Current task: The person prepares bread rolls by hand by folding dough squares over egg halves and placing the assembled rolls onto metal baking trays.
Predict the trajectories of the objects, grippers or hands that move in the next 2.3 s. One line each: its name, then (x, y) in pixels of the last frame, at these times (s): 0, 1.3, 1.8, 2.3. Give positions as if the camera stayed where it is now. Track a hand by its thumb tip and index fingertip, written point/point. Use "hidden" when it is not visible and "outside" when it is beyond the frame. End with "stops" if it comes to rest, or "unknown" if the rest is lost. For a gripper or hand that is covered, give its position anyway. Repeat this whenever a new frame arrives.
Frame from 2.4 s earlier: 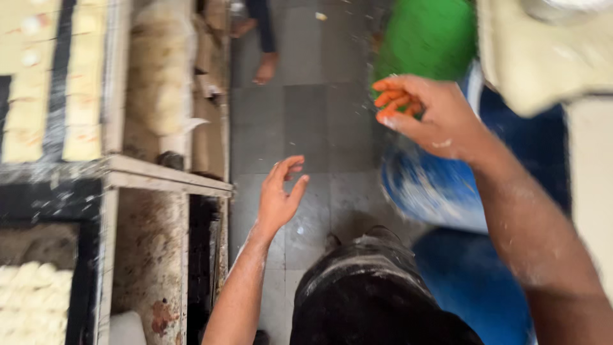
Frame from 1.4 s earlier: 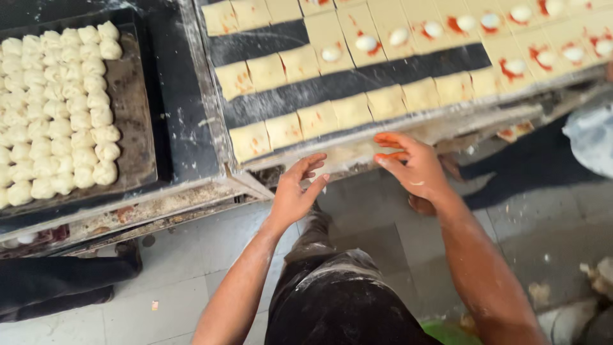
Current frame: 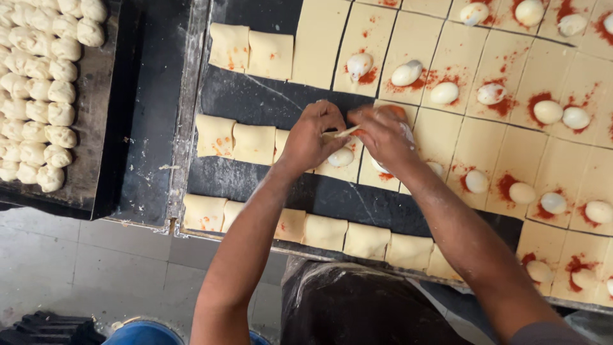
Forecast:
dough square: (385, 158) (389, 148) (390, 169) (387, 171)
left hand: (345, 141)/(340, 130) (388, 116)/(379, 107) (376, 174)/(385, 165) (370, 198)/(378, 181)
right hand: (356, 135)/(352, 117) (393, 157)/(397, 132) (396, 177)/(395, 171) (394, 187)/(397, 172)

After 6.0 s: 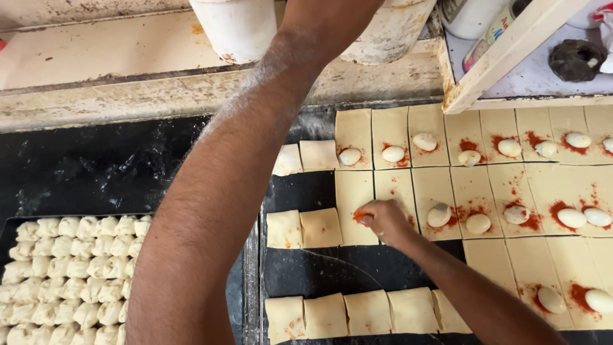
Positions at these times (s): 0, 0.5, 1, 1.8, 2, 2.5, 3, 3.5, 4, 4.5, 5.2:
dough square: (353, 140) (353, 140) (353, 140) (353, 140) (351, 150) (351, 156) stops
dough square: (395, 192) (395, 192) (395, 192) (395, 192) (395, 192) (395, 192) (395, 192) (396, 213) (387, 212) (388, 215) (389, 235)
right hand: (361, 218)/(358, 212) (363, 216)/(361, 208) (355, 226)/(355, 216) (350, 158)/(349, 147) (348, 131)/(349, 114) (356, 160)/(357, 152) (388, 229)/(385, 211) (390, 240)/(384, 219) (396, 187)/(397, 173) (393, 191)/(399, 183) (400, 197)/(399, 190)

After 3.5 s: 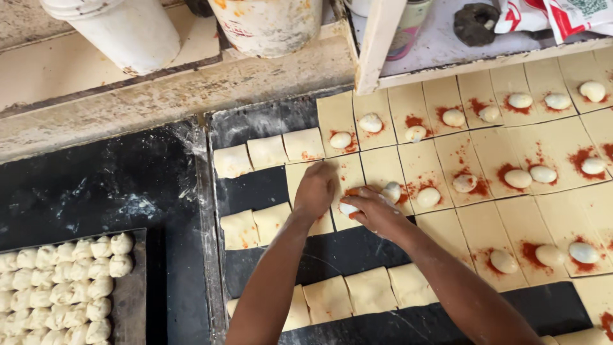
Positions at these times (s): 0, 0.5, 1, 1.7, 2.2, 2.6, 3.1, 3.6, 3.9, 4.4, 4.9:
dough square: (349, 190) (347, 189) (347, 191) (347, 206) stops
dough square: (337, 125) (337, 125) (337, 125) (337, 125) (332, 126) (334, 139) stops
dough square: (374, 119) (374, 119) (374, 119) (374, 119) (374, 119) (374, 119) (370, 134) (370, 134) (371, 130) (377, 127) (377, 127)
left hand: (330, 181)/(332, 168) (325, 166)/(326, 160) (337, 169)/(333, 150) (342, 212)/(342, 198) (337, 148)/(332, 130) (320, 148)/(318, 134) (340, 162)/(341, 153) (342, 159)/(343, 150) (349, 154)/(347, 150) (371, 157)/(362, 162) (378, 171)/(371, 168)
right hand: (351, 217)/(342, 198) (348, 164)/(349, 149) (345, 168)/(350, 159) (352, 173)/(351, 166) (326, 109)/(328, 95) (341, 155)/(343, 146) (368, 137)/(368, 120) (368, 103)/(367, 91) (376, 119)/(375, 113) (392, 201)/(384, 185) (394, 196)/(396, 176)

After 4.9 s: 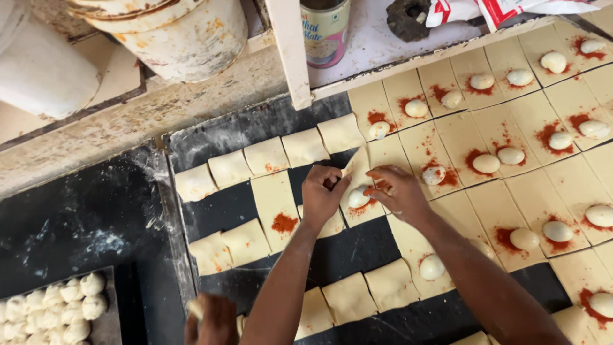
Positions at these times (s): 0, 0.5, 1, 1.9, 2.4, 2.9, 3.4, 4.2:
dough square: (360, 187) (359, 191) (358, 196) (357, 201) stops
dough square: (390, 158) (390, 158) (390, 158) (393, 167) (394, 184) (395, 192) stops
left hand: (346, 176)/(338, 174) (350, 189)/(351, 179) (360, 212)/(361, 201) (373, 145)/(361, 140) (387, 191)/(391, 178) (394, 231)/(384, 221) (401, 219)/(388, 217) (433, 295)/(439, 283)
right hand: (366, 199)/(366, 178) (372, 191)/(373, 167) (382, 204)/(376, 196) (393, 175)/(390, 158) (405, 180)/(399, 178) (424, 260)/(416, 243) (422, 274)/(422, 253) (445, 287)/(440, 280)

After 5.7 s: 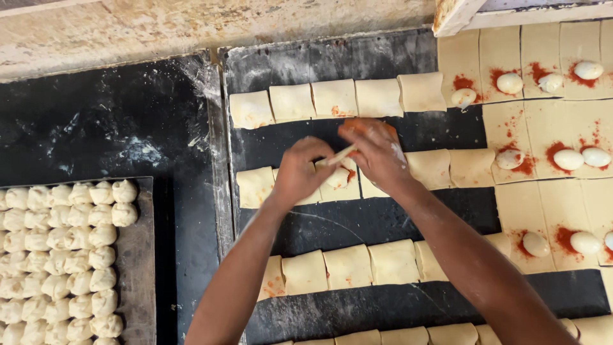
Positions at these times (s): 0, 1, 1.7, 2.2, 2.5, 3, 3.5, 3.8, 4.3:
dough square: (460, 69) (466, 61) (442, 78) (467, 69) stops
dough square: (501, 64) (501, 64) (501, 64) (501, 64) (490, 80) (512, 61) (510, 67) stops
dough square: (509, 142) (509, 142) (509, 142) (509, 142) (509, 142) (509, 142) (517, 128) (531, 128) (533, 142)
left hand: (333, 166)/(330, 157) (433, 178)/(438, 163) (457, 165)/(464, 146) (474, 109)/(481, 89) (483, 112)/(481, 86) (503, 104)/(484, 101) (505, 102)/(496, 94) (521, 109)/(516, 95) (529, 137)/(537, 128)
right hand: (352, 159)/(347, 140) (469, 90)/(460, 79) (451, 38)/(448, 32) (480, 84)/(474, 76) (505, 24)/(503, 25) (519, 79)/(519, 68) (517, 153)/(512, 136) (528, 152)/(525, 134) (533, 139)/(527, 133)

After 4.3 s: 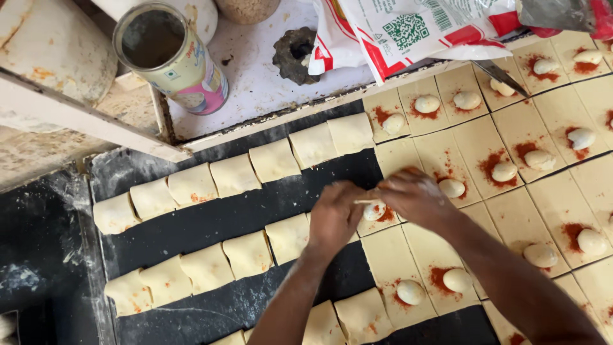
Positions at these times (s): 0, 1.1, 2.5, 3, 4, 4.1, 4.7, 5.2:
dough square: (375, 206) (372, 219) stops
dough square: (399, 276) (397, 259) (407, 317) (423, 327) stops
dough square: (443, 270) (443, 270) (443, 270) (440, 279) (451, 298) (448, 297) (461, 299) (461, 299)
dough square: (481, 225) (481, 225) (481, 225) (481, 225) (481, 225) (481, 225) (481, 225) (486, 262)
left hand: (362, 206)/(364, 197) (376, 233)/(365, 235) (401, 341)/(405, 328) (420, 283)/(411, 273) (440, 308)/(444, 299) (440, 316)/(446, 306) (455, 253)/(439, 242) (452, 232)/(440, 230)
right hand: (385, 198)/(376, 194) (409, 287)/(396, 270) (415, 327)/(406, 315) (457, 289)/(444, 266) (452, 289)/(446, 281) (458, 302)/(454, 295) (490, 279)/(472, 267) (500, 263)/(486, 244)

